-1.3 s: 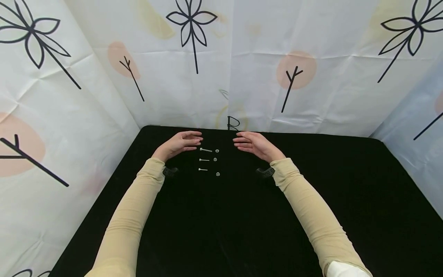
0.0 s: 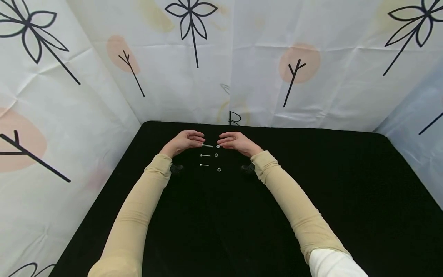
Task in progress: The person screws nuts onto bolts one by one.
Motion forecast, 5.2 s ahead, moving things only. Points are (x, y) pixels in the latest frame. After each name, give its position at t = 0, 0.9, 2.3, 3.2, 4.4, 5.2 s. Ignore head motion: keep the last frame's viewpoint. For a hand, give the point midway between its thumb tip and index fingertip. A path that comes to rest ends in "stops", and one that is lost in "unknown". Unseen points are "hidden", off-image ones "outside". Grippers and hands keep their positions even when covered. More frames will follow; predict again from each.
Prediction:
long silver bolt: (207, 145) (207, 145) (207, 145) (228, 139) (259, 155) (259, 153)
silver hex nut: (218, 146) (218, 146) (218, 147) (250, 142) (264, 155) (266, 152)
left hand: (201, 140) (202, 143) (202, 145) (222, 141) (252, 155) (252, 154)
right hand: (220, 140) (217, 143) (216, 148) (251, 140) (266, 154) (266, 153)

